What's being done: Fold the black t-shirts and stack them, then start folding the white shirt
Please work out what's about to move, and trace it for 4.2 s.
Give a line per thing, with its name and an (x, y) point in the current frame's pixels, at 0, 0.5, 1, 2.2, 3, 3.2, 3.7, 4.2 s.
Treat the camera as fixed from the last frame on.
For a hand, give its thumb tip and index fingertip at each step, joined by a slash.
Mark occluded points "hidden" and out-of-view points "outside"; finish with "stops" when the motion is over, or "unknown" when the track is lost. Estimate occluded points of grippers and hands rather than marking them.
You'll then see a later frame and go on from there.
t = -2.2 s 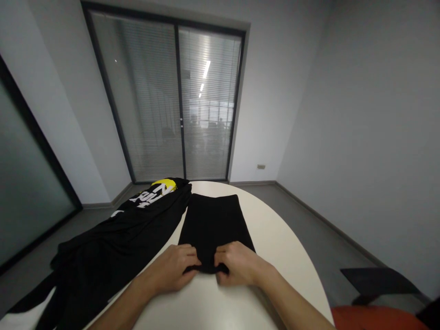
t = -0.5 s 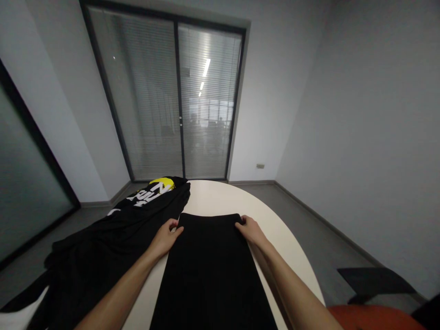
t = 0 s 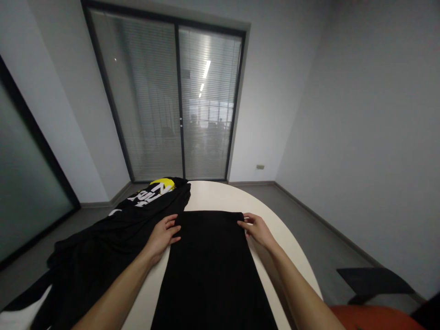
plain black t-shirt: (212, 266) (212, 265) (213, 268) (210, 282) (209, 251) (209, 250) (213, 236) (210, 237)
left hand: (182, 227)/(178, 216) (179, 218)/(178, 214) (174, 234)/(177, 231) (175, 239)/(170, 247) (181, 230)/(176, 225) (183, 231)/(179, 223) (190, 248)/(193, 237) (187, 231)/(187, 233)
right hand: (238, 221)/(238, 219) (242, 221)/(242, 219) (251, 234)/(253, 229) (247, 233)/(252, 245) (239, 225)/(240, 228) (238, 226)/(237, 222) (236, 241)/(235, 231) (232, 245)/(227, 246)

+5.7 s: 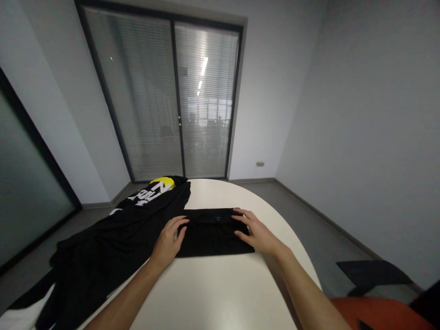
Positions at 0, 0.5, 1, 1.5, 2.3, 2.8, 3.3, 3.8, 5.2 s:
left hand: (183, 228)/(188, 223) (183, 228)/(185, 229) (191, 245)/(190, 243) (185, 243)/(188, 246) (185, 245)/(190, 246) (182, 235)/(186, 234) (173, 238)/(181, 233) (173, 230)/(178, 228) (187, 247)/(202, 229)
right hand: (239, 231)/(232, 217) (239, 232)/(236, 232) (236, 242)/(232, 236) (226, 249)/(224, 244) (229, 242)/(219, 228) (233, 235)/(229, 234) (246, 234)/(234, 227) (243, 224)/(239, 220) (229, 248)/(223, 246)

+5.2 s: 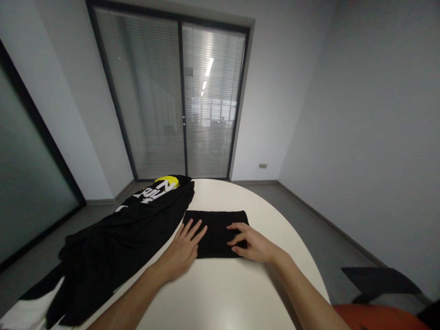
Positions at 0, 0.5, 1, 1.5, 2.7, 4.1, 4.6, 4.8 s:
plain black t-shirt: (217, 234) (217, 234) (217, 234) (217, 234) (220, 230) (229, 234) (235, 232) (242, 225)
left hand: (192, 246)/(208, 229) (193, 247)/(205, 229) (195, 240)/(201, 232) (208, 225)/(208, 212) (206, 220)/(206, 212) (219, 235)/(211, 238) (204, 236)/(201, 227) (203, 236)/(200, 225)
right hand: (235, 249)/(229, 246) (215, 235)/(214, 231) (205, 226)/(211, 211) (225, 220)/(229, 210) (211, 264)/(204, 249) (241, 227)/(243, 218) (246, 219)/(245, 207) (253, 212)/(251, 201)

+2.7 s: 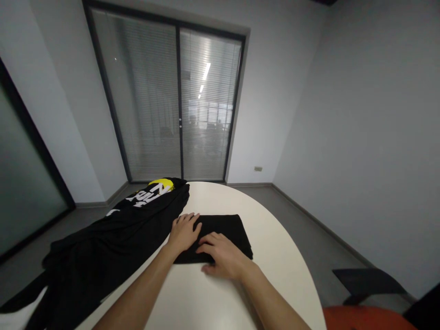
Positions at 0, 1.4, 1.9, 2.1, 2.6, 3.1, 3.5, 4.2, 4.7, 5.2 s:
plain black t-shirt: (213, 234) (222, 238) (228, 235) (235, 229) (253, 213) (255, 213) (257, 215) (262, 214) stops
black t-shirt with grey Nike logo: (111, 254) (111, 254) (111, 254) (111, 254) (111, 254) (111, 254) (111, 254) (111, 254) (111, 254) (151, 245)
left hand: (199, 224)/(199, 216) (211, 240)/(204, 243) (197, 241)/(194, 231) (196, 241)/(193, 230) (195, 239)/(193, 228) (195, 239)/(193, 229) (195, 240)/(193, 229) (194, 239)/(193, 228) (165, 222)/(161, 216) (199, 239)/(204, 231)
right hand: (203, 269)/(196, 254) (235, 231)/(237, 222) (239, 223)/(239, 210) (246, 215)/(245, 204) (265, 207)/(262, 199) (268, 209)/(266, 202) (246, 202)/(251, 194) (227, 214)/(230, 210) (226, 227)/(226, 221) (220, 227)/(221, 215)

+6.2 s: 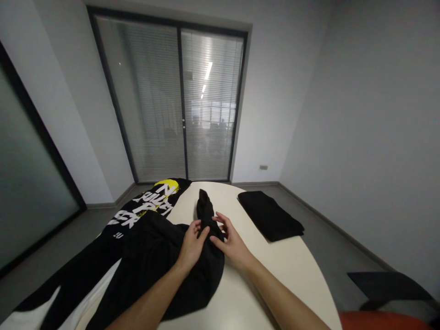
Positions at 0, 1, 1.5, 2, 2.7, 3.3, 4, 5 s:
black t-shirt with grey Nike logo: (168, 261) (182, 253) (186, 253) (187, 247) (188, 240) (197, 228) (197, 229) (201, 239)
left hand: (209, 226)/(204, 222) (199, 223)/(190, 212) (179, 211)/(179, 216) (179, 206)/(168, 201) (166, 211)/(169, 205) (190, 252)/(191, 240) (176, 222)/(175, 219) (187, 232)/(189, 228)
right hand: (212, 238)/(215, 215) (256, 206)/(252, 203) (248, 232)/(239, 227) (244, 218)/(244, 206) (252, 228)/(243, 210) (227, 243)/(224, 232) (231, 228)/(230, 210) (241, 218)/(238, 217)

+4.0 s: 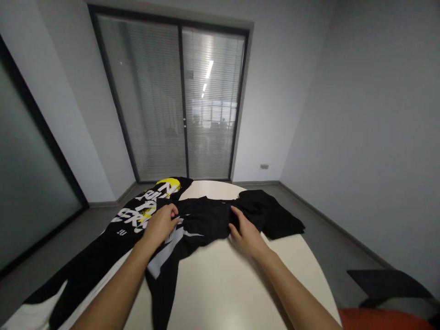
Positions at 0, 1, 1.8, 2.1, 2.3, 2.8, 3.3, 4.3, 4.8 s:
black t-shirt with grey Nike logo: (199, 226) (203, 236) (203, 236) (210, 239) (213, 239) (209, 235) (212, 233) (218, 244) (220, 263)
left hand: (178, 219)/(178, 216) (189, 229)/(191, 224) (197, 223)/(193, 225) (206, 220)/(203, 217) (202, 276)/(211, 227) (182, 201)/(185, 203) (179, 200)/(179, 202) (191, 234)/(190, 238) (193, 250)/(191, 226)
right hand: (232, 225)/(231, 208) (242, 216)/(240, 215) (236, 215)/(239, 227) (249, 207)/(245, 214) (249, 208)/(249, 200) (245, 212)/(243, 211) (260, 203)/(254, 202) (282, 198)/(270, 206) (239, 236)/(236, 226)

